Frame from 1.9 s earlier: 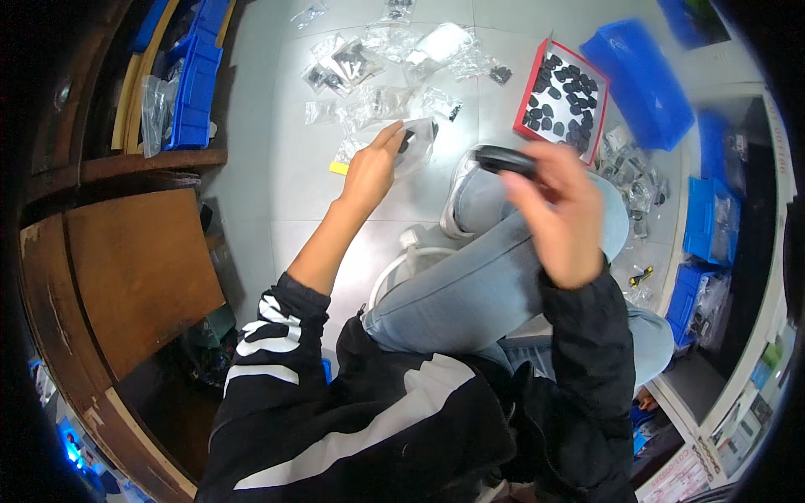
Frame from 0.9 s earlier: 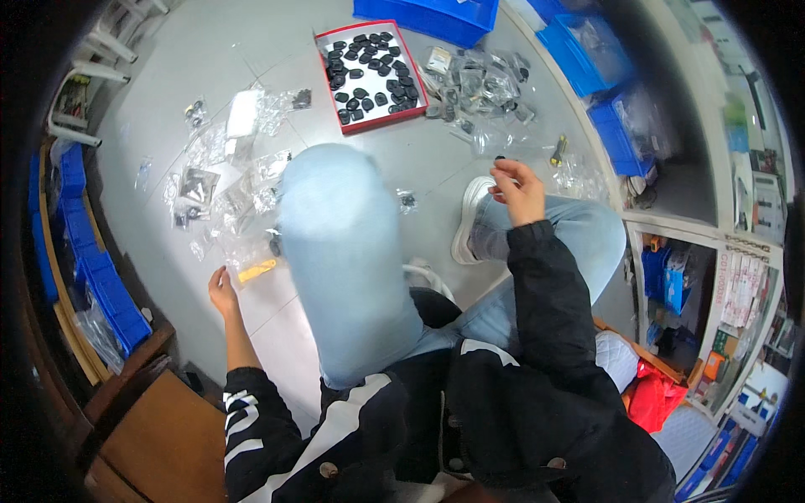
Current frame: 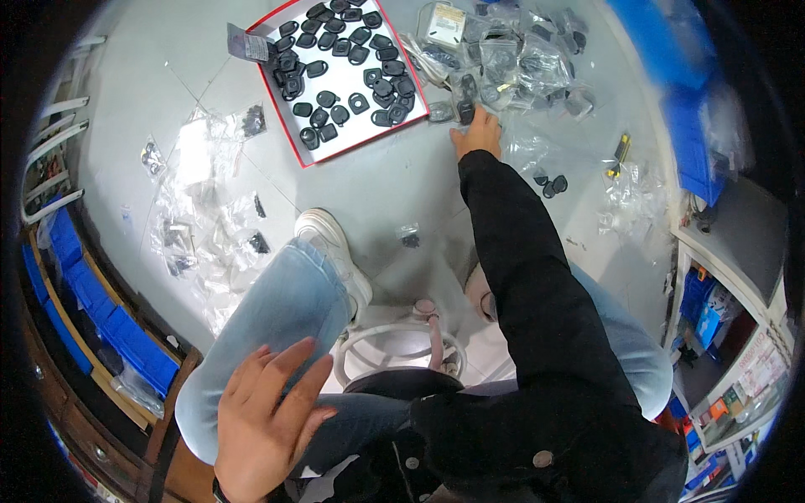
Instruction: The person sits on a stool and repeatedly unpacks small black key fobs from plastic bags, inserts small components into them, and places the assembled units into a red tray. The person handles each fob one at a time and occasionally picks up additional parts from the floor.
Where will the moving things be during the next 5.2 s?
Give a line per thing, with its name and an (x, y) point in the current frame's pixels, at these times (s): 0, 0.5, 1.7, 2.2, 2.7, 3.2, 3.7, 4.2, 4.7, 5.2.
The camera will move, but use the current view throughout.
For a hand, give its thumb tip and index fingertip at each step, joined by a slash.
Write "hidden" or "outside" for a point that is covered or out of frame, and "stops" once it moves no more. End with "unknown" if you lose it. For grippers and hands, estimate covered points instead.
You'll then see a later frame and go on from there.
clear bag with dark key parts: (467, 91) (507, 97) (538, 447) (738, 377) (560, 352) (549, 295) (565, 262) (565, 262) (565, 262) hidden
large empty clear bag: (535, 148) (535, 148) (535, 148) (535, 148) (535, 148) (535, 148) (535, 148) (590, 149) (706, 171) (579, 163)
left hand: (340, 414)/(324, 365) (327, 413)/(323, 371) (503, 333)/(497, 294) (254, 230)/(335, 136) (166, 178)/(215, 111) (229, 238)/(274, 157) (263, 308)/(295, 221) (274, 323)/(300, 244) (286, 325)/(316, 251) (304, 378)/(315, 295)
right hand: (457, 130)/(476, 112) (509, 108)/(507, 109) (561, 345)/(555, 291) (681, 398)/(721, 286) (533, 323)/(535, 315) (523, 271)/(524, 268) (526, 253)/(537, 242) (583, 175)/(596, 160) (679, 210)/(687, 196) (510, 151)/(514, 141)

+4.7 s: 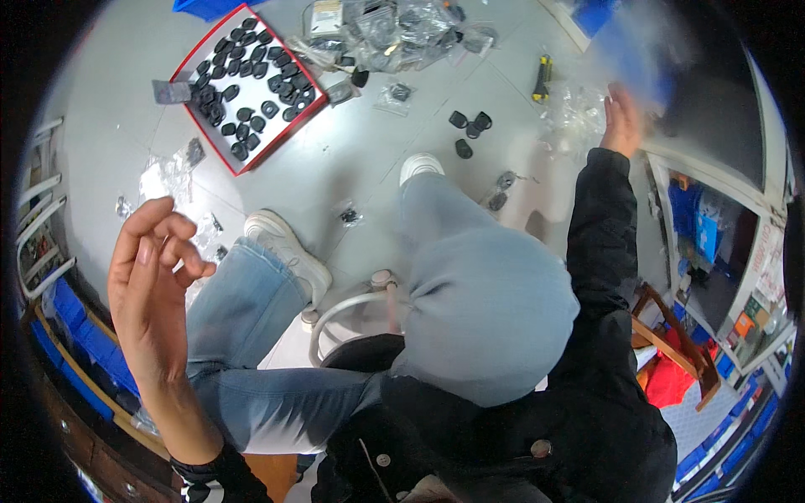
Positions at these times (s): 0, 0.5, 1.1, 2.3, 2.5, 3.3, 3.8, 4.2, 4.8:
large empty clear bag: (626, 53) (490, 100) stops
clear zip bag: (396, 97) (396, 97) (346, 72) (330, 246) (318, 243) (300, 298) (315, 266) (326, 254) (313, 231)
black key fob: (400, 92) (400, 92) (365, 67) hidden hidden hidden hidden hidden hidden
left hand: (144, 241)/(170, 202) (139, 262)/(169, 228) (201, 215)/(217, 164) (360, 245)/(337, 247) (357, 250)/(332, 247) (300, 265)/(322, 253) (327, 240)/(326, 238) (334, 260)/(323, 252) (280, 221)/(267, 198)
right hand: (612, 103)/(617, 87) (424, 106)/(424, 96) (374, 81)/(369, 70) (347, 231)/(358, 230) (345, 224)/(360, 221) (324, 215)/(321, 243) (313, 229)/(339, 235) (354, 229)/(355, 232) (361, 213)/(393, 217)

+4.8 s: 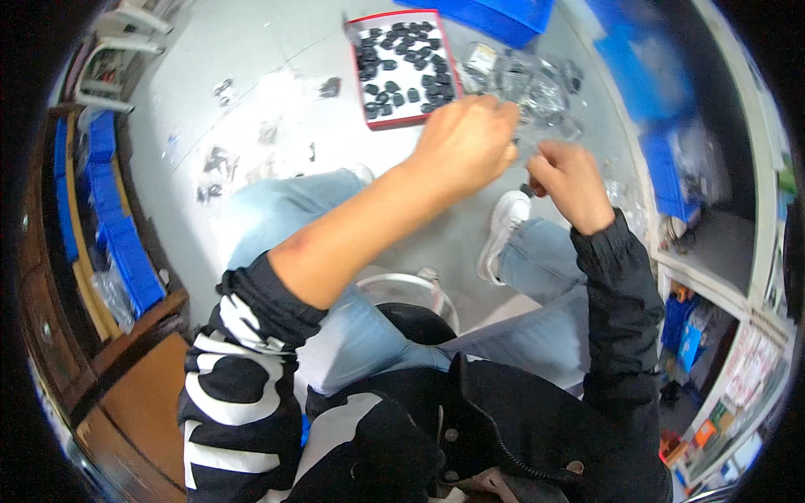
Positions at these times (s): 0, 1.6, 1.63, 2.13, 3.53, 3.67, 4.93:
clear zip bag: (525, 148) (544, 88) (544, 88) (544, 88) (595, 84) (604, 77) hidden
black key fob: hidden (547, 85) (548, 86) (539, 83) (521, 108) (518, 111) (522, 101)
left hand: (502, 136)/(502, 121) (484, 37)/(531, 56) (487, 38)/(531, 57) (473, 39)/(537, 55) (504, 55)/(537, 74) (500, 56)/(537, 76) (488, 50)/(542, 64)
right hand: (534, 162)/(540, 178) (595, 99)/(584, 92) (596, 99)/(585, 94) (603, 101)/(595, 96) (653, 100)/(640, 95) (664, 104)/(650, 98) (649, 145)/(657, 129)

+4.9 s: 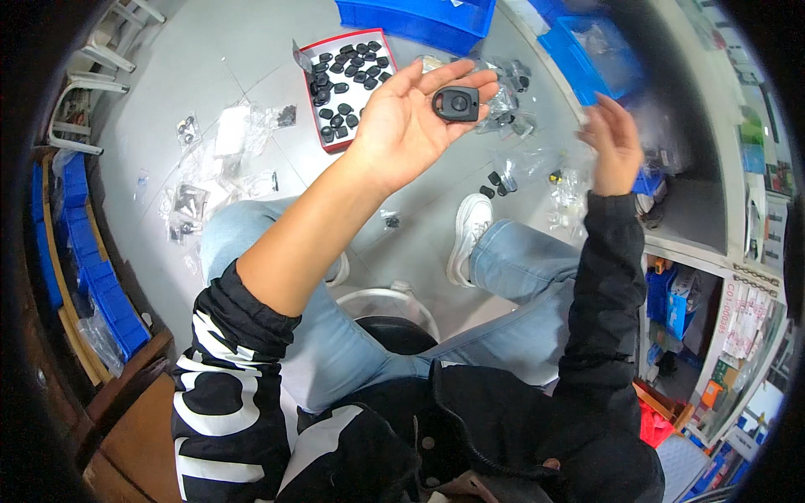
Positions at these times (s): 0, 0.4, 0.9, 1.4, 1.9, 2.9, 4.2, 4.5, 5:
black key fob: (457, 103) (448, 111) (463, 126) (404, 104) hidden hidden hidden hidden hidden
small zip bag of tiny components: (270, 181) (270, 181) (270, 181) (270, 181) (270, 181) (276, 179) (407, 157) (402, 155) (401, 158)
left hand: (419, 61)/(473, 66) (427, 78)/(454, 63) (378, 49)/(428, 27) (174, 160)/(187, 141) (254, 197)/(250, 200) (270, 185)/(266, 188) (334, 69)/(426, 76) (380, 99)/(445, 85) (397, 142)/(398, 124)
right hand: (593, 124)/(600, 108) (466, 127)/(466, 99) (476, 132)/(475, 113) (407, 111)/(413, 107) (407, 199)/(411, 189) (404, 224)/(404, 211) (398, 180)/(415, 138) (394, 173)/(412, 135) (394, 178)/(403, 130)

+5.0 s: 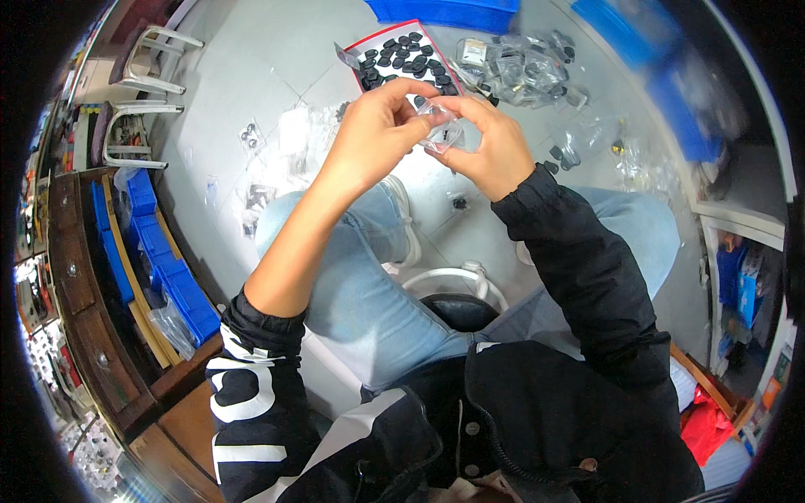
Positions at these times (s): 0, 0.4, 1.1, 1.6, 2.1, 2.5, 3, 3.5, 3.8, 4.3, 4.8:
black key fob: (491, 101) (491, 101) (491, 101) (491, 101) (491, 101) (494, 99) (493, 99) (558, 157) (568, 162) hidden hidden
small zip bag of tiny components: (439, 128) (428, 133) (433, 136) (346, 124) (324, 175) stops
left hand: (432, 113)/(433, 99) (415, 119)/(423, 115) (414, 114)/(422, 109) (334, 124)/(338, 120) (298, 186)/(305, 182) (288, 205)/(298, 195) (302, 198)/(308, 192) (300, 137)/(305, 131) (357, 118)/(350, 115) (417, 132)/(398, 127) (406, 129)/(397, 121)
right hand: (435, 148)/(437, 103) (440, 158)/(433, 134) (454, 149)/(452, 137) (511, 144)/(514, 132) (531, 122)/(534, 120) (492, 110)/(503, 114) (507, 114)/(505, 118) (558, 175)/(554, 175) (568, 171)/(571, 167) (503, 108)/(504, 104) (493, 85)/(490, 82)

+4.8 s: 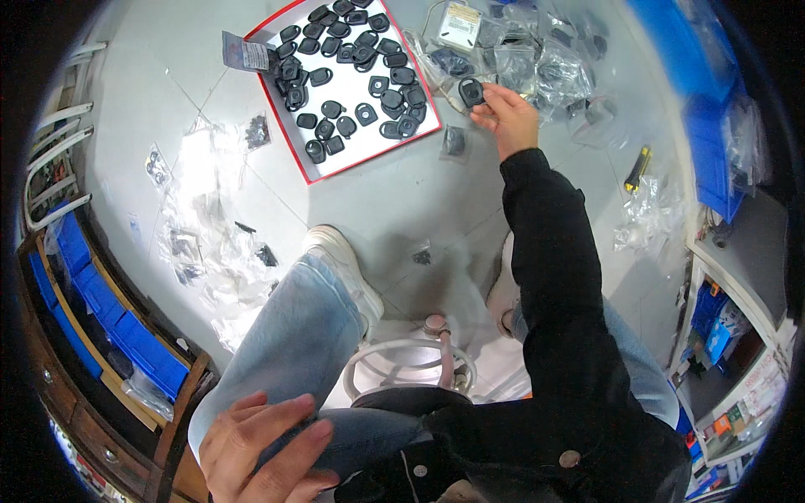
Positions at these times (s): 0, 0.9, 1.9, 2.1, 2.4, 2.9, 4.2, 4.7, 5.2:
black key fob shell: (470, 92) (494, 100) hidden hidden hidden hidden hidden hidden hidden
small packet with gray part: (454, 142) hidden (456, 141) (465, 128) (486, 94) hidden (540, 239) (477, 86) (487, 123)
clear bag of black fob shells: (450, 62) (450, 62) (450, 62) (450, 62) (450, 62) (483, 80) (416, 353) (344, 437) (343, 450)
left hand: (339, 482)/(314, 429) (373, 501)/(349, 457) (385, 498)/(352, 445) (392, 497)/(355, 441) (391, 487)/(354, 428) (370, 473)/(353, 416) (388, 370)/(388, 340) (348, 448)/(329, 419) (345, 445)/(332, 420)
right hand: (486, 93)/(481, 84) (483, 95)/(468, 56) (447, 147)/(468, 134) (451, 135)/(476, 121) (475, 100)/(479, 84) (477, 110)/(460, 83) (487, 270)/(444, 266) (473, 91)/(480, 82) (480, 100)/(474, 100)

